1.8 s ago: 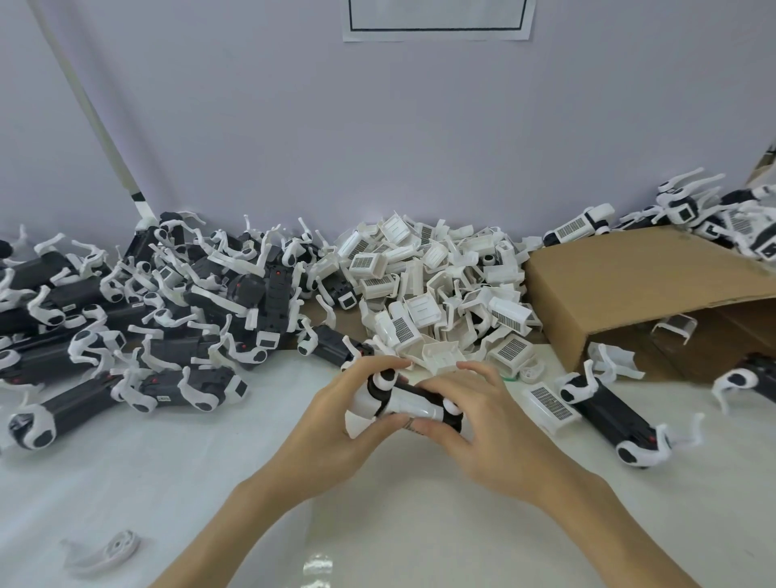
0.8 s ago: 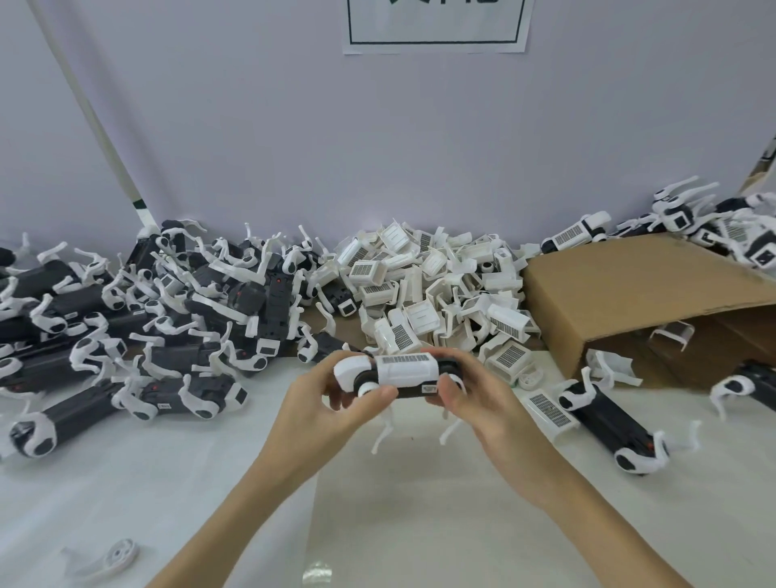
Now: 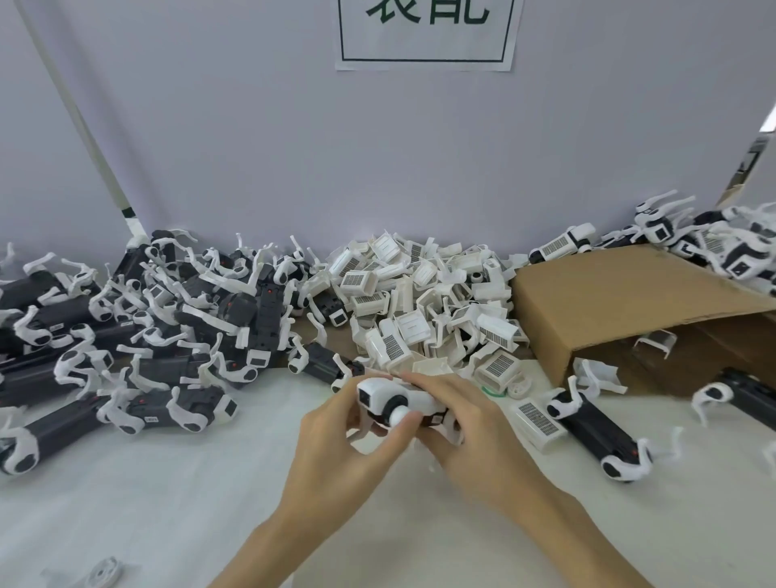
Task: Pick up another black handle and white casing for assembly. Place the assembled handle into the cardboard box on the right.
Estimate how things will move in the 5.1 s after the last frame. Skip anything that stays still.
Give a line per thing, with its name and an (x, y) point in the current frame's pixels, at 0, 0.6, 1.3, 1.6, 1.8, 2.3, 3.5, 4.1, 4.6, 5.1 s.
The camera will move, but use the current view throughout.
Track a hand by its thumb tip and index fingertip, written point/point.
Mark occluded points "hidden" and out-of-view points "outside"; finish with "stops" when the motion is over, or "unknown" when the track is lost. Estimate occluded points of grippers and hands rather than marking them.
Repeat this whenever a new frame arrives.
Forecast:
black handle with white legs and casing: (404, 402) (580, 207) (697, 227) stops
black handle with white legs: (325, 363) (328, 364) (351, 380) (397, 391) (396, 393) (400, 390) (410, 388) (404, 392) (417, 399) (399, 393)
left hand: (411, 413)/(399, 390) (337, 365)/(355, 366) (381, 401)/(330, 365) (374, 389)/(347, 373) (361, 372)/(350, 371) (375, 387)/(382, 373) (383, 393)/(378, 364) (405, 417)/(414, 401) (410, 413)/(411, 385) (369, 378)/(381, 378)
right hand: (409, 427)/(403, 371) (602, 255)/(526, 258) (462, 371)/(427, 384) (429, 385)/(405, 387) (428, 377)/(406, 387) (434, 379)/(418, 384) (434, 381)/(443, 368) (404, 427)/(400, 393) (437, 420)/(425, 386) (418, 408)/(422, 379)

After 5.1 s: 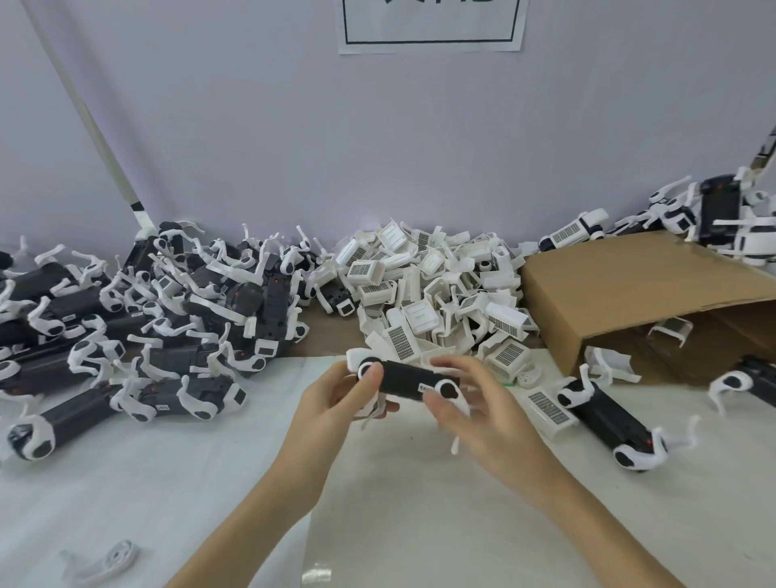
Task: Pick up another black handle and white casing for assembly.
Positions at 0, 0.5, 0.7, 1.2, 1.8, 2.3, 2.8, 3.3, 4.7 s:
black handle with white legs: (407, 381) (409, 396) (412, 393) (413, 387) (412, 386) (426, 388) (404, 385) (413, 386) (363, 376)
white plastic casing: hidden hidden hidden hidden (390, 466) (390, 466) (390, 466) (390, 466) (459, 373)
left hand: (377, 366)/(389, 366) (387, 432)/(385, 365) (391, 429)/(384, 359) (384, 407)/(389, 365) (396, 393)/(358, 326) (417, 429)/(394, 350) (387, 388)/(382, 367) (420, 403)/(396, 360) (338, 353)/(339, 361)
right hand: (426, 396)/(430, 367) (433, 433)/(433, 359) (435, 433)/(438, 358) (467, 361)/(449, 343) (445, 387)/(450, 343) (467, 356)/(440, 361) (458, 365)/(447, 385) (450, 385)/(425, 369) (446, 393)/(463, 360)

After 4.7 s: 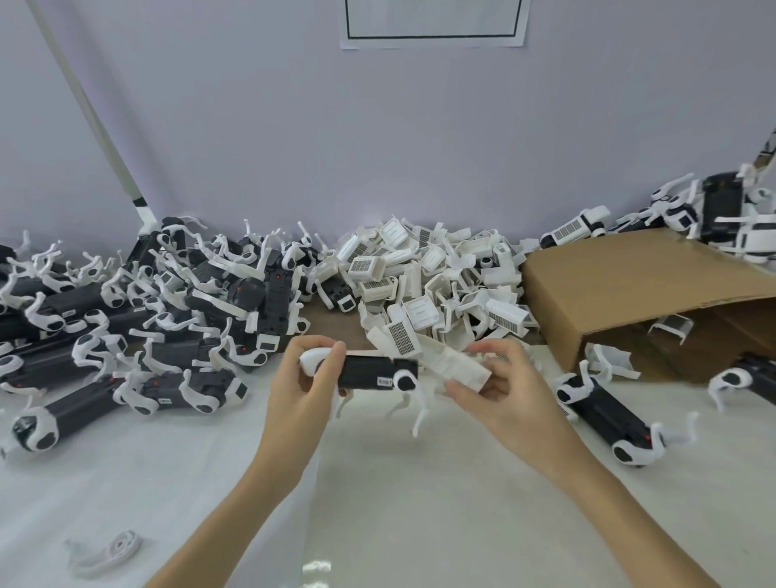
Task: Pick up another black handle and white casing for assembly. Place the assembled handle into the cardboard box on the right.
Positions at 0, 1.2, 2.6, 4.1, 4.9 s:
black handle with white legs: (364, 371) (412, 420) (412, 387) (665, 218) (665, 218)
white plastic casing: (458, 367) (418, 392) (421, 393) (659, 224) (659, 224)
left hand: (338, 348)/(340, 356) (397, 383)/(410, 372) (400, 392)/(390, 364) (339, 388)/(335, 361) (331, 376)/(322, 350)
right hand: (446, 388)/(463, 355) (414, 432)/(401, 366) (414, 405)/(420, 365) (630, 216)/(577, 247) (466, 366)/(439, 388)

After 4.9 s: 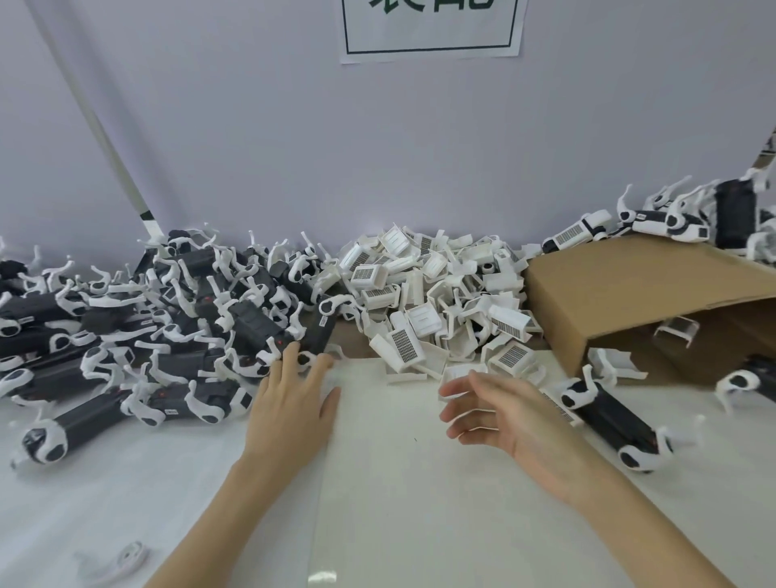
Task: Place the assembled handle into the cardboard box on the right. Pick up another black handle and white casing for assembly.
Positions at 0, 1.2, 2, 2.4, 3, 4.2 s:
black handle with white legs: (318, 333) (423, 401) (410, 397) (427, 391) (417, 389) (412, 395)
left hand: (335, 384)/(325, 359) (407, 421)/(377, 343) (397, 423)/(391, 360) (372, 389)/(386, 364) (407, 408)/(397, 355) (382, 376)/(394, 369)
right hand: (469, 373)/(442, 395) (482, 359)/(433, 428) (475, 358)/(425, 375) (460, 384)/(434, 380) (433, 426)/(427, 364) (432, 398)/(427, 396)

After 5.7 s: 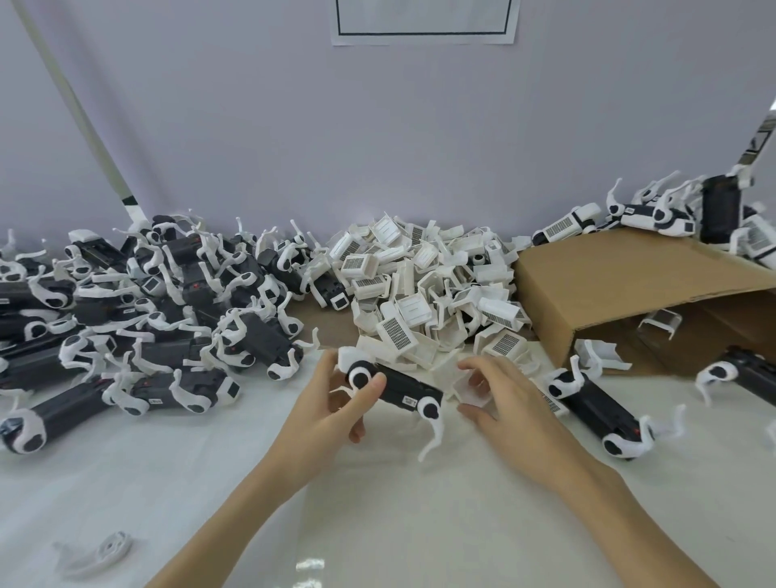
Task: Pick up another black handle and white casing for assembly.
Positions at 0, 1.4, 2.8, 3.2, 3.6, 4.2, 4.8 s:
black handle with white legs: (394, 387) (410, 400) stops
white plastic casing: (470, 387) (416, 386) stops
left hand: (382, 378)/(371, 378) (399, 392)/(394, 382) (407, 405)/(404, 372) (404, 405)/(391, 377) (414, 410)/(403, 368) (407, 407)/(406, 374) (411, 410)/(409, 373)
right hand: (460, 407)/(457, 368) (414, 419)/(404, 355) (414, 413)/(416, 361) (413, 407)/(416, 360) (426, 401)/(417, 376) (425, 394)/(413, 371) (424, 418)/(416, 364)

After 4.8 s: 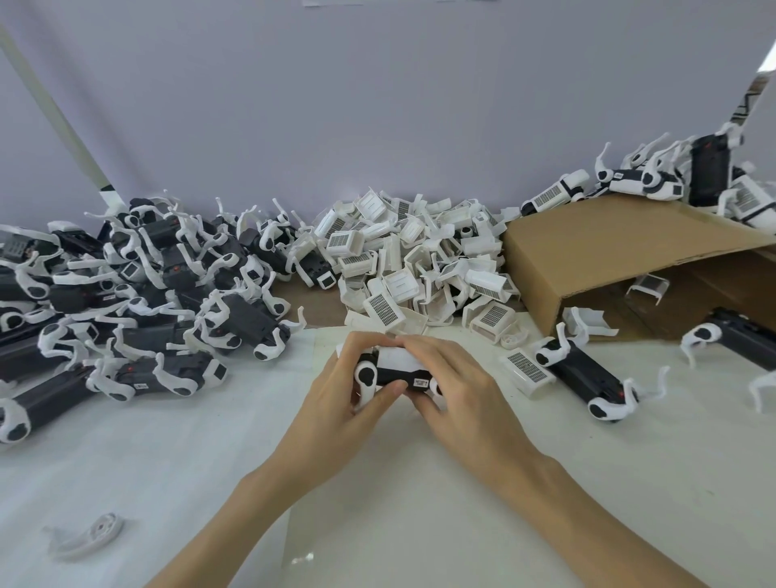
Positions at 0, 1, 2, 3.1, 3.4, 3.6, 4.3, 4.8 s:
black handle with white legs: (399, 375) (402, 384) (390, 378) (396, 369) (399, 367) (385, 360) (381, 350) (383, 361)
white plastic casing: (399, 360) (411, 376) (399, 385) (396, 352) (407, 357) (391, 351) (382, 359) (387, 373)
left hand: (398, 383)/(394, 347) (402, 399)/(394, 327) (389, 381)/(384, 343) (367, 343)/(399, 335) (389, 347)/(382, 341) (367, 351)/(370, 344) (373, 364)/(359, 327) (370, 345)/(367, 321)
right hand: (412, 391)/(402, 337) (421, 370)/(405, 377) (389, 401)/(390, 365) (412, 386)/(391, 341) (395, 391)/(403, 332) (405, 362)/(403, 344) (402, 363)/(425, 300) (414, 345)/(425, 316)

